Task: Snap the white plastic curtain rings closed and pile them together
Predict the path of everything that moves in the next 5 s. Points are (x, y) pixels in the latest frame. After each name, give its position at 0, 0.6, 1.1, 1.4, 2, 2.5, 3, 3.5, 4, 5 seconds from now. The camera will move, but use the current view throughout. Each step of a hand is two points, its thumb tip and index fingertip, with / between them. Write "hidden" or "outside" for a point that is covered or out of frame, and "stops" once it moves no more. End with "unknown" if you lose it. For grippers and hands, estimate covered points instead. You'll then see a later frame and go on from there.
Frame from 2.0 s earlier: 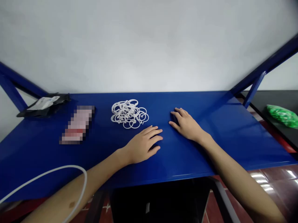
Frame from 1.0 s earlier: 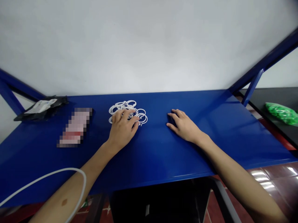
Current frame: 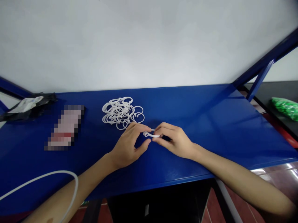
white plastic curtain ring: (152, 133) (152, 134) (151, 136) (150, 139) (180, 108) (184, 108) (189, 107) stops
white plastic curtain ring: (139, 118) (139, 118) (139, 118) (139, 118) (139, 118) (147, 123) (153, 134) (153, 131) (151, 134) (149, 136)
left hand: (148, 137)/(151, 132) (148, 134)/(149, 134) (147, 135)/(150, 136) (147, 136)/(150, 139) (139, 125)/(140, 121) (146, 131)/(147, 130) (151, 138)/(151, 130) (148, 134)/(150, 131) (148, 133)/(151, 133) (145, 133)/(150, 137)
right hand: (154, 140)/(154, 140) (155, 135)/(154, 133) (155, 138)/(155, 139) (153, 141)/(155, 143) (181, 104)/(181, 106) (172, 113)/(171, 106) (157, 137)/(154, 135) (157, 136)/(155, 133) (156, 137)/(156, 138) (155, 141)/(153, 141)

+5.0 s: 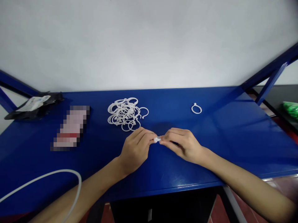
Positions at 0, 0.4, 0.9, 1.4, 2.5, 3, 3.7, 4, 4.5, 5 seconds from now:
white plastic curtain ring: (158, 139) (158, 133) (195, 106) (193, 104) stops
white plastic curtain ring: (143, 112) (143, 112) (147, 113) (157, 124) (162, 132) (162, 129) (197, 107) (198, 109) stops
white plastic curtain ring: hidden hidden hidden hidden hidden hidden hidden hidden (158, 125) (163, 128)
left hand: (152, 136)/(157, 140) (154, 133)/(156, 132) (149, 120)/(150, 118) (157, 128)/(158, 130) (159, 131)/(160, 134) (161, 131)/(160, 127) (141, 115)/(139, 117) (141, 114)/(140, 117) (157, 129)/(156, 130) (157, 128)/(157, 128)
right hand: (162, 144)/(160, 144) (163, 136)/(160, 135) (199, 103)/(199, 104) (197, 102)/(197, 103) (164, 136)/(165, 137) (166, 133)/(166, 134) (195, 103)/(196, 103) (170, 124)/(169, 121) (164, 132)/(159, 125) (165, 130)/(163, 127)

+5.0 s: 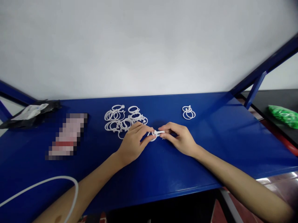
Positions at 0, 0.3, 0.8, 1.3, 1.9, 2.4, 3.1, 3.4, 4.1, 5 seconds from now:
white plastic curtain ring: (158, 133) (158, 132) (163, 134) (158, 136) (158, 142) (187, 112) (182, 115) stops
white plastic curtain ring: (152, 136) (153, 136) (147, 128) (149, 130) (149, 130) (150, 130) (153, 130) (157, 130) (158, 137) (191, 112)
left hand: (154, 133)/(154, 133) (156, 137)/(154, 133) (151, 133)/(148, 136) (154, 134)/(154, 136) (153, 136)/(153, 143) (154, 135)/(149, 133) (155, 136)/(155, 137) (159, 140)/(162, 139) (154, 134)/(156, 136) (144, 128)/(142, 124)
right hand: (161, 135)/(159, 132) (162, 134)/(161, 133) (163, 130)/(162, 132) (161, 135)/(160, 133) (162, 143)/(159, 145) (188, 108)/(187, 109) (170, 122)/(168, 123) (162, 131)/(161, 132) (162, 137)/(159, 138) (191, 109)/(190, 110)

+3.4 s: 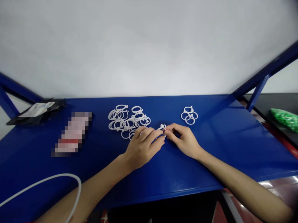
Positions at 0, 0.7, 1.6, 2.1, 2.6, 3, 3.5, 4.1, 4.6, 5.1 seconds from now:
white plastic curtain ring: (161, 130) (162, 137) (193, 113) (193, 113) (193, 115) stops
white plastic curtain ring: hidden hidden hidden hidden (160, 133) (163, 135) (165, 135) (166, 136) (168, 134) (161, 138)
left hand: (162, 140)/(165, 139) (158, 134)/(159, 136) (147, 128)/(145, 124) (147, 128)/(145, 129) (160, 138)/(158, 140) (159, 136)/(156, 131) (155, 133)/(154, 134) (155, 133)/(155, 134) (151, 133)/(153, 127) (157, 134)/(158, 135)
right hand: (165, 131)/(164, 132) (165, 137)/(162, 138) (193, 110)/(193, 111) (193, 110)/(193, 109) (163, 133)/(160, 130) (165, 131)/(162, 131) (166, 131)/(163, 131) (167, 131)/(162, 130) (170, 129)/(165, 128) (163, 137)/(162, 138)

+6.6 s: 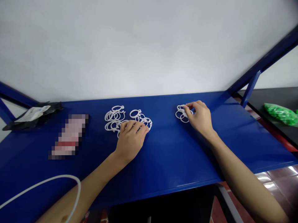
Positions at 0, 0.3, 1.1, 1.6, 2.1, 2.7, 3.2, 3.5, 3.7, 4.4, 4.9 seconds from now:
white plastic curtain ring: (147, 123) (153, 128) (156, 131) (156, 134) (155, 139) (181, 111) hidden hidden hidden hidden hidden
white plastic curtain ring: hidden hidden hidden (146, 125) (146, 125) (146, 126) (149, 128) (155, 136) (156, 136) (163, 143) (165, 141)
white plastic curtain ring: hidden hidden hidden hidden hidden hidden (147, 124) (151, 132) (152, 132) (153, 135) (149, 130)
left hand: (147, 129)/(147, 130) (152, 134)/(153, 135) (149, 130)/(150, 130) (152, 133)/(153, 134) (151, 135)/(155, 138) (146, 131)/(146, 132) (150, 134)/(149, 135) (158, 141)/(155, 142) (151, 135)/(155, 133) (151, 134)/(153, 137) (146, 133)/(149, 135)
right hand: (185, 106)/(185, 108) (161, 127)/(160, 127) (160, 132)/(159, 132) (160, 135)/(158, 136) (158, 142)/(156, 145) (180, 112)/(180, 112) (163, 129)/(161, 124) (157, 136)/(155, 131) (158, 135)/(156, 131) (159, 136)/(159, 139) (162, 134)/(160, 127)

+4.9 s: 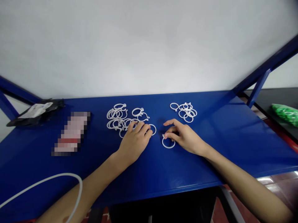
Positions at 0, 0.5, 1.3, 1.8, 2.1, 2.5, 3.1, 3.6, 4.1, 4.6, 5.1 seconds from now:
white plastic curtain ring: (169, 141) (160, 138) (160, 142) (183, 111) (182, 111) (179, 112) (179, 112) (179, 112) (179, 112) hidden hidden
white plastic curtain ring: (151, 129) (150, 127) (150, 127) (150, 128) (150, 129) (161, 133) (160, 131) (159, 138) (161, 131) (185, 114) (185, 117)
left hand: (149, 132)/(152, 134) (157, 133)/(158, 134) (158, 138)/(159, 143) (151, 133)/(151, 130) (151, 132)/(151, 132) (157, 137)/(159, 138) (153, 131)/(154, 129) (156, 136)/(159, 139) (155, 131)/(155, 127) (145, 124)/(145, 125) (141, 120)/(142, 121)
right hand: (165, 133)/(163, 126) (162, 138)/(162, 133) (161, 143)/(161, 147) (181, 112)/(180, 112) (179, 113)/(177, 112) (163, 131)/(161, 129) (163, 132)/(162, 129) (160, 140)/(159, 146) (163, 135)/(158, 134) (185, 116)/(185, 118) (185, 118)/(185, 121)

